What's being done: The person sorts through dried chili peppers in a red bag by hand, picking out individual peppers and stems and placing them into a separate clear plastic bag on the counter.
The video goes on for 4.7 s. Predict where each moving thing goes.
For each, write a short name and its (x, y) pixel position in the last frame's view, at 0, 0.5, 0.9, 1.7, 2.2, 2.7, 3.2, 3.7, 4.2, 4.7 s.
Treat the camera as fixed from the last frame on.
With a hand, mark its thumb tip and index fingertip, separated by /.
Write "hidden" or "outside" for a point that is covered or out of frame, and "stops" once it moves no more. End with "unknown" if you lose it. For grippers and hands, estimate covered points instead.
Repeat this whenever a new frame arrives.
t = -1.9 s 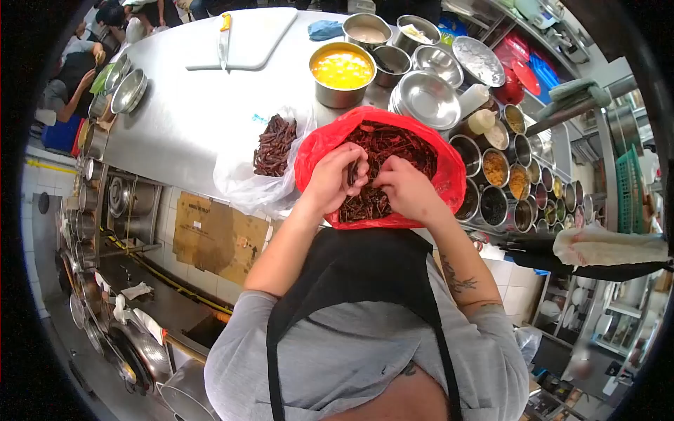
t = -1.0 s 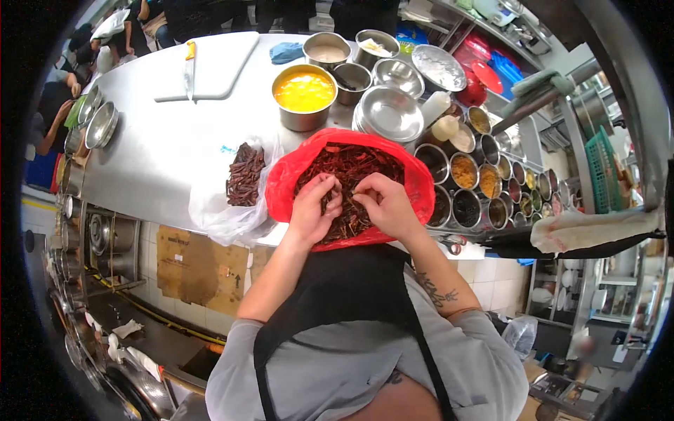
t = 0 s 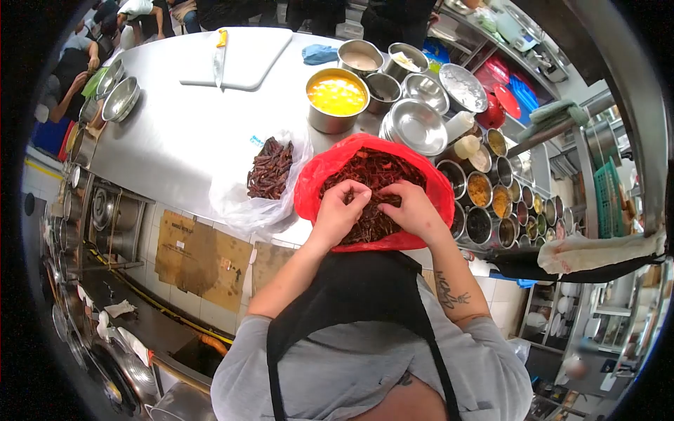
handful of dried chili peppers: (349, 197) (357, 199) (350, 193) (357, 208) (346, 211) (360, 206) (346, 207) (345, 196) (360, 191) (342, 186)
left hand: (368, 193)/(368, 194) (378, 197)/(376, 194) (368, 188)/(365, 192) (362, 182)/(368, 188) (354, 185)/(356, 189) (373, 189)/(376, 196) (352, 180)/(351, 194) (366, 196)/(362, 199) (379, 198)/(378, 192) (364, 185)/(355, 192)
right hand: (383, 207)/(382, 195) (386, 202)/(384, 193) (388, 199)/(385, 184) (386, 200)/(386, 201) (379, 218)/(384, 215) (383, 209)/(384, 206) (358, 223)/(360, 210) (383, 198)/(381, 192) (385, 187)/(386, 191) (362, 219)/(369, 215)

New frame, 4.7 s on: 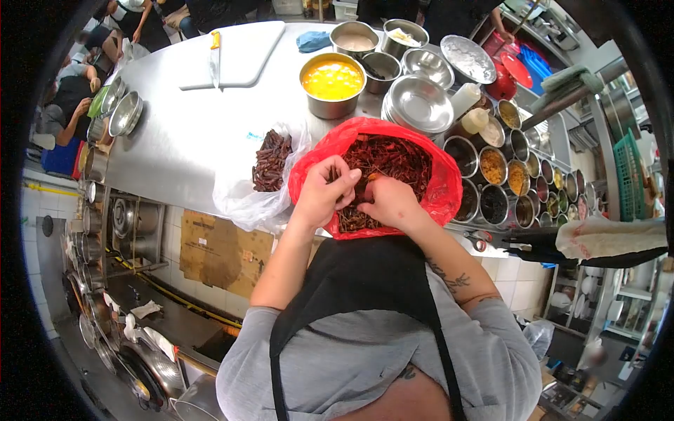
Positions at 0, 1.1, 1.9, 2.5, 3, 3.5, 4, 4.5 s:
handful of dried chili peppers: (334, 175) (343, 181) (337, 179) (345, 182) (338, 179) (347, 200) stops
left hand: (356, 172)/(348, 180) (361, 174)/(363, 180) (354, 171)/(354, 173) (366, 178)/(366, 171) (355, 169)/(358, 167) (359, 176)/(364, 183) (352, 169)/(352, 182) (361, 175)/(355, 186)
right hand: (363, 205)/(372, 201) (371, 186)/(370, 187) (364, 209)/(361, 204) (371, 179)/(368, 174) (370, 177)/(367, 178) (374, 194)/(374, 198) (388, 178)/(406, 195) (390, 194)/(385, 180)

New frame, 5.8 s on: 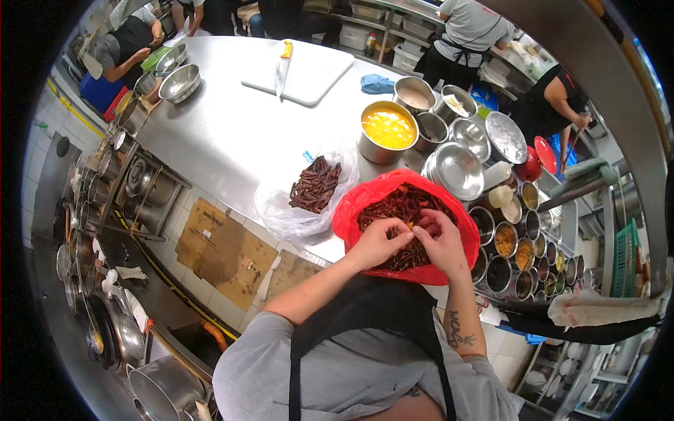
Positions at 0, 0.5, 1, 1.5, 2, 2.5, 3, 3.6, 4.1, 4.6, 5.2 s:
handful of dried chili peppers: (393, 233) (388, 227) (396, 235) (383, 224) (381, 225) (385, 224) (386, 231) (389, 238) (381, 228) (391, 228) (383, 231)
left hand: (412, 235)/(408, 238) (408, 228)/(405, 232) (414, 241)/(413, 233) (400, 228)/(398, 215) (399, 228)/(395, 227) (405, 224)/(404, 221) (387, 205)/(399, 215) (399, 213)/(402, 225) (392, 205)/(390, 216) (408, 226)/(411, 228) (391, 210)/(395, 222)
right hand: (415, 234)/(420, 220) (422, 239)/(426, 234) (419, 237)/(419, 230) (447, 227)/(446, 220) (428, 230)/(429, 228) (413, 238)/(410, 232) (414, 229)/(414, 232) (410, 236)/(412, 240) (427, 222)/(425, 210) (432, 226)/(434, 228) (423, 236)/(424, 228)

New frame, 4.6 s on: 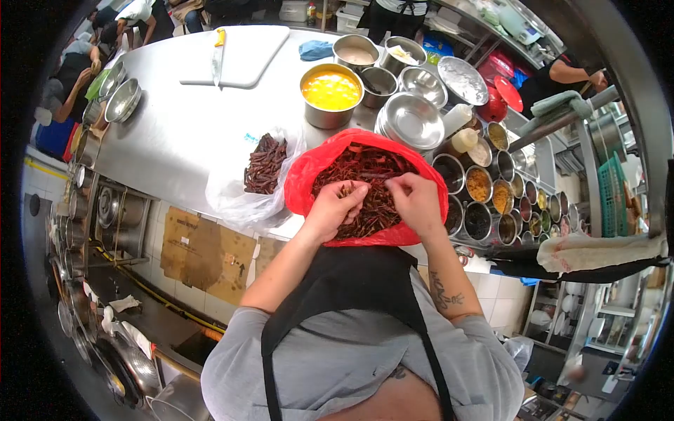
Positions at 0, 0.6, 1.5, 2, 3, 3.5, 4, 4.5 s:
left hand: (364, 188)/(368, 189) (341, 174)/(348, 186) (366, 191)/(366, 191) (369, 192)/(369, 189) (365, 189)/(363, 188) (358, 187)/(357, 187) (363, 193)/(362, 188) (363, 195)/(361, 184)
right hand: (391, 183)/(393, 185) (383, 196)/(383, 187) (392, 185)/(389, 173) (382, 187)/(379, 181) (379, 182)/(384, 175) (390, 178)/(385, 173) (377, 199)/(375, 192) (372, 198)/(371, 190)

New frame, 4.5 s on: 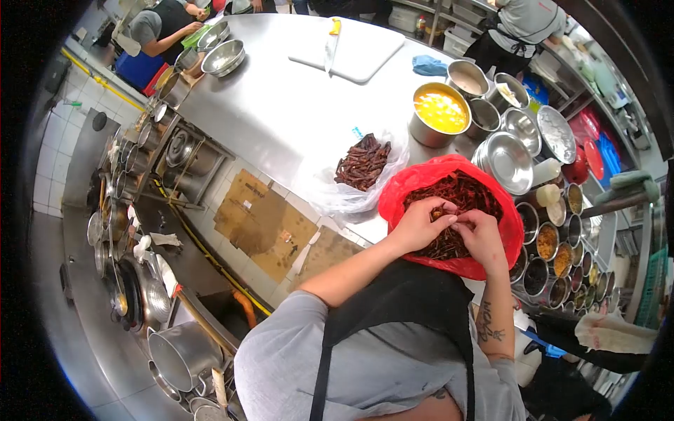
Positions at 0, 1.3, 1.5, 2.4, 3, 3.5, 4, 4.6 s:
left hand: (454, 220)/(453, 209) (453, 211)/(454, 218) (440, 191)/(448, 203) (450, 215)/(449, 213) (456, 203)/(458, 216) (450, 199)/(449, 212) (456, 215)/(452, 216) (450, 210)/(445, 209)
right hand: (458, 226)/(459, 218) (483, 209)/(484, 204) (471, 229)/(472, 221) (471, 227)/(473, 228) (463, 227)/(460, 229) (455, 239)/(456, 233) (467, 222)/(468, 218) (452, 234)/(449, 226)

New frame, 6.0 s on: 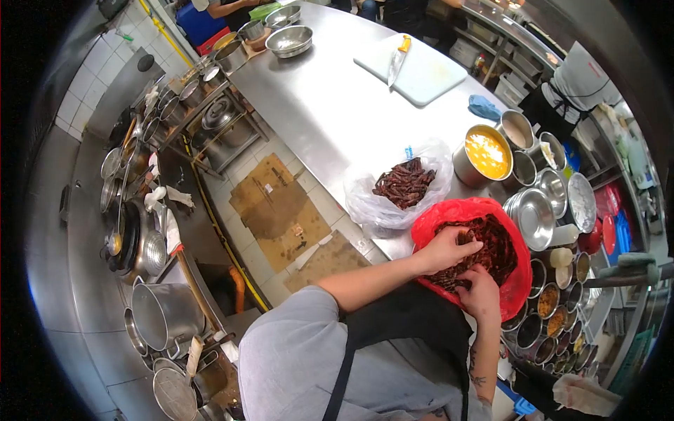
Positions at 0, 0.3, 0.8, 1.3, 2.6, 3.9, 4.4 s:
handful of dried chili peppers: (464, 238) (464, 238) (467, 250) (470, 252) (465, 232) (399, 153) (406, 174)
left hand: (481, 244)/(475, 248) (481, 246)/(474, 250) (479, 262)/(477, 261) (480, 265)/(478, 262) (475, 244)/(475, 235) (404, 159)/(400, 154) (405, 193)/(402, 165)
right hand: (460, 292)/(460, 278) (466, 288)/(467, 283) (488, 274)/(490, 269) (485, 265)/(485, 261) (485, 266)/(482, 267) (476, 275)/(480, 275) (460, 284)/(480, 245)

